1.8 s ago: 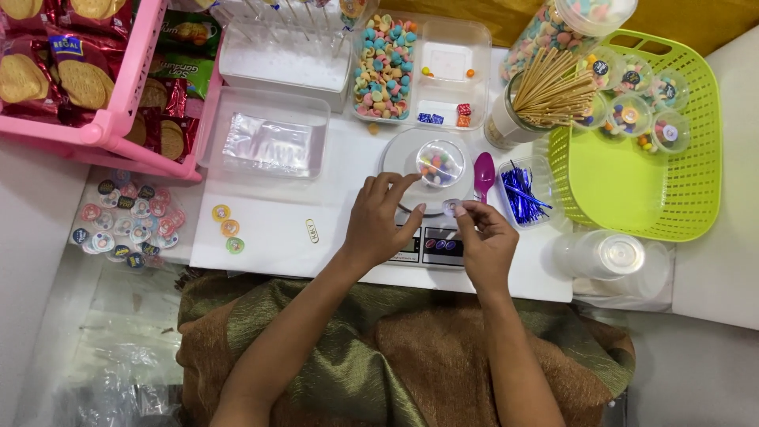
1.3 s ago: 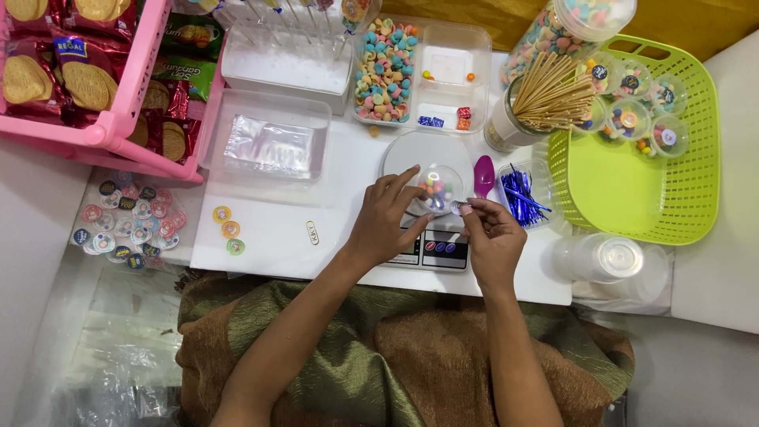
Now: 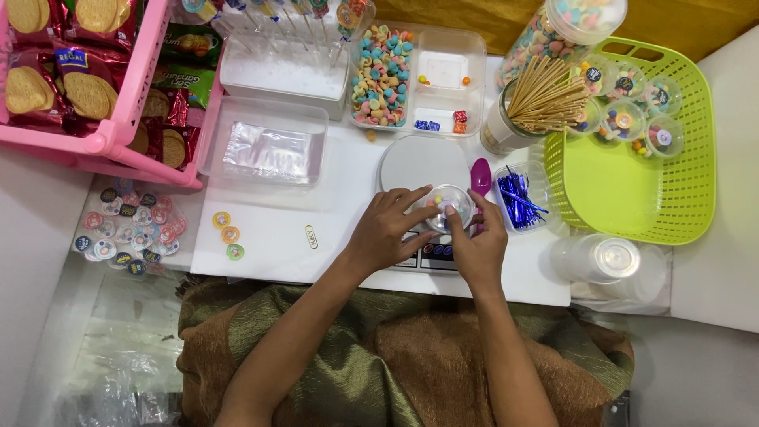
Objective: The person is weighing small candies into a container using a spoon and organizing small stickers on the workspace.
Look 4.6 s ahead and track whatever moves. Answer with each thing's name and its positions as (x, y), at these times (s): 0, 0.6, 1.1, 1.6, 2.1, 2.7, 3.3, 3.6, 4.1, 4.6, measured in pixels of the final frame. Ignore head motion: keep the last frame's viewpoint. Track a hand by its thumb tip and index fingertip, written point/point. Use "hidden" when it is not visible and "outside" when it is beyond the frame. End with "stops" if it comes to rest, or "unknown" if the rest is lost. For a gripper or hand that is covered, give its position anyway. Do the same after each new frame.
clear lidded cup of round candies: (448, 210) (454, 216) (454, 214) (440, 200) (436, 206) (436, 210) (431, 193) stops
small round pale purple sticker: (449, 211) (453, 214) (454, 212) (441, 192) (435, 202) (437, 208) (431, 189) (431, 185) stops
left hand: (436, 232)/(438, 211) (441, 236)/(439, 211) (438, 230)/(439, 193) (421, 210)/(416, 174) (435, 235)/(419, 175) (434, 242)/(425, 187) (427, 216)/(419, 171) (424, 212)/(409, 166) (426, 214)/(411, 169) (421, 207)/(409, 167)
right hand: (447, 210)/(467, 193) (450, 209)/(470, 202) (466, 210)/(474, 215) (441, 221)/(451, 195) (426, 229)/(458, 203) (425, 229)/(463, 219) (433, 215)/(455, 194) (431, 211)/(465, 176) (433, 210)/(463, 175) (427, 212)/(459, 178)

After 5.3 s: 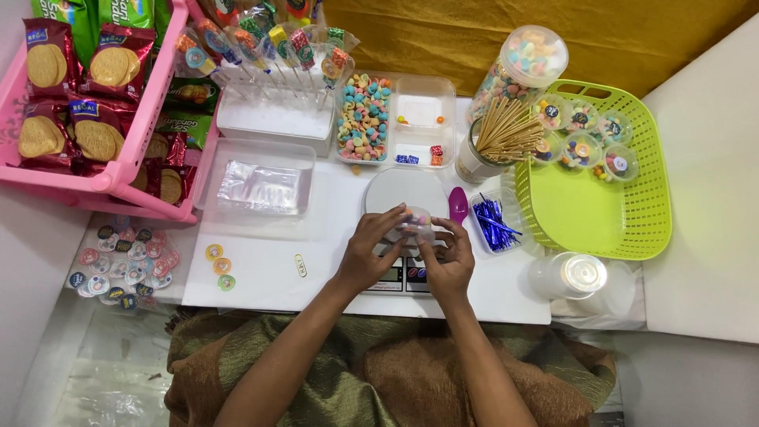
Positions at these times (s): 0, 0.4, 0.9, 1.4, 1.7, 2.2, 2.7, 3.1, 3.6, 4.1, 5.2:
clear lidded cup of round candies: (410, 228) (413, 233) (407, 233) (460, 224) (568, 212) (544, 183) (540, 180) (537, 187) stops
small round pale purple sticker: hidden hidden (408, 231) (459, 223) (570, 209) (543, 182) (537, 179) (536, 186) stops
clear plastic cup with hinged lid: hidden hidden hidden hidden hidden hidden hidden (582, 270) (580, 267) (596, 275) (439, 257)
left hand: (407, 239)/(408, 211) (407, 241)/(409, 220) (398, 233)/(396, 216) (398, 233)/(398, 219) (398, 236)/(397, 233) (399, 238)/(398, 233) (398, 237)/(397, 233) (398, 237)/(396, 233) (397, 238)/(394, 235) (396, 242)/(394, 238) (406, 293)/(416, 238)
right hand: (418, 240)/(437, 220) (425, 235)/(431, 218) (421, 238)/(431, 211) (483, 231)/(490, 208) (596, 207)/(589, 201) (562, 188)/(568, 181) (561, 187)/(561, 169) (563, 181)/(571, 163) (539, 279)/(594, 260) (567, 284)/(615, 259) (430, 281)/(458, 231)

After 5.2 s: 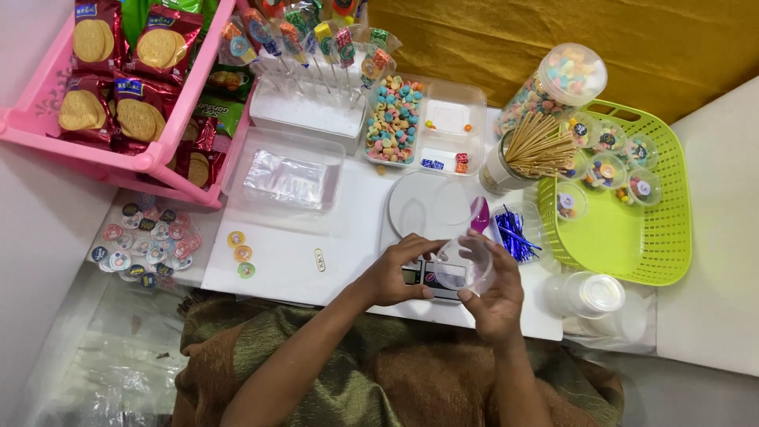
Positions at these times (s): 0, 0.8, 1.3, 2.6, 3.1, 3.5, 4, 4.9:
clear plastic cup with hinged lid: (463, 263) (413, 224) (414, 219) (419, 217) (419, 225) (417, 222) stops
magenta plastic spoon: (479, 223) (477, 236) (495, 223) (451, 191) (429, 153) (425, 153) (431, 149) (449, 230)
spoonful of pastel candies: hidden hidden hidden hidden hidden (406, 138) (414, 135) (420, 218)
left hand: (434, 297)/(444, 244) (429, 245)/(403, 207) (431, 243)/(408, 205) (431, 238)/(412, 205) (431, 241)/(415, 206) (429, 240)/(413, 208) (427, 241)/(410, 210) (426, 238)/(406, 202)
right hand: (460, 287)/(492, 240) (476, 271)/(486, 270) (490, 268)/(495, 272) (472, 213)/(472, 213) (447, 163)/(453, 168) (439, 166)/(442, 171) (450, 167)/(450, 168) (474, 249)/(474, 245)

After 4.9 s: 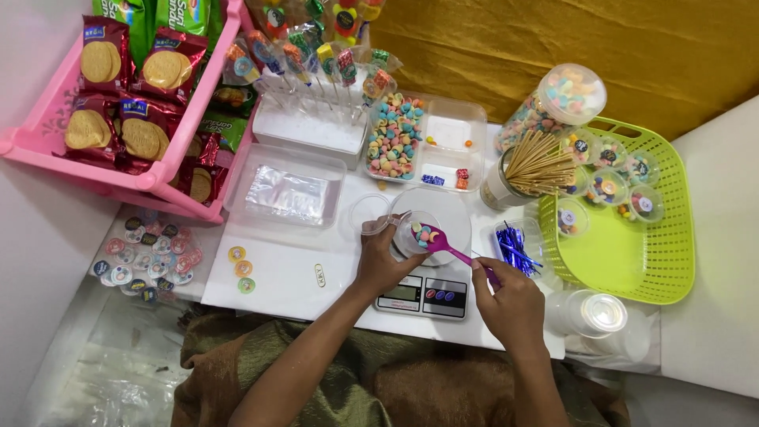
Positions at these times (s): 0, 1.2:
right hand: (477, 266)/(478, 262) (462, 260)/(465, 255)

